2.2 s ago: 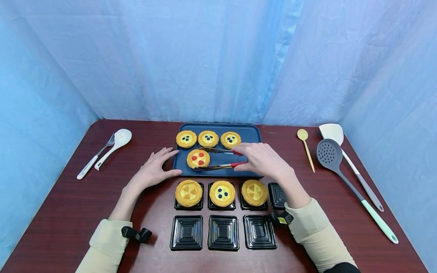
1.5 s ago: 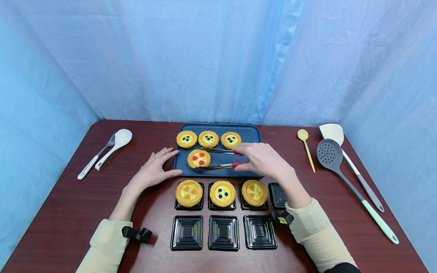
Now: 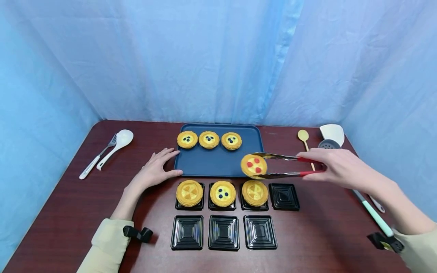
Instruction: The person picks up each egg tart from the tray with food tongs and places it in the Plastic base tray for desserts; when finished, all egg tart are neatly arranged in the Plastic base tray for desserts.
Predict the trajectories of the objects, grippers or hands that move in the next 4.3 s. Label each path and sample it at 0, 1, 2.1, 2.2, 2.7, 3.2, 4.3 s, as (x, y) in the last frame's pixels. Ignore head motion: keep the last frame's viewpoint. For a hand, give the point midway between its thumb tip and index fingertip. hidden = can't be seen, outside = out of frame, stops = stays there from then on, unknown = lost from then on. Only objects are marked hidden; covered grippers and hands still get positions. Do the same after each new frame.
metal tongs with red handles: (292, 166) (327, 188) (325, 192) (325, 192) (324, 192) (325, 192) (300, 148)
egg tart with red strawberries: (254, 165) (287, 188) (286, 192) stops
right hand: (302, 169) (339, 191) (335, 194) (336, 194) (336, 194) (336, 194) (311, 149)

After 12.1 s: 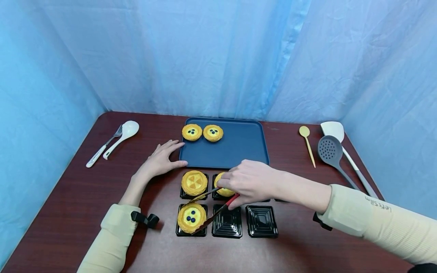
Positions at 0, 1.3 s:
metal tongs with red handles: (216, 201) (216, 191)
right hand: (229, 197) (229, 186)

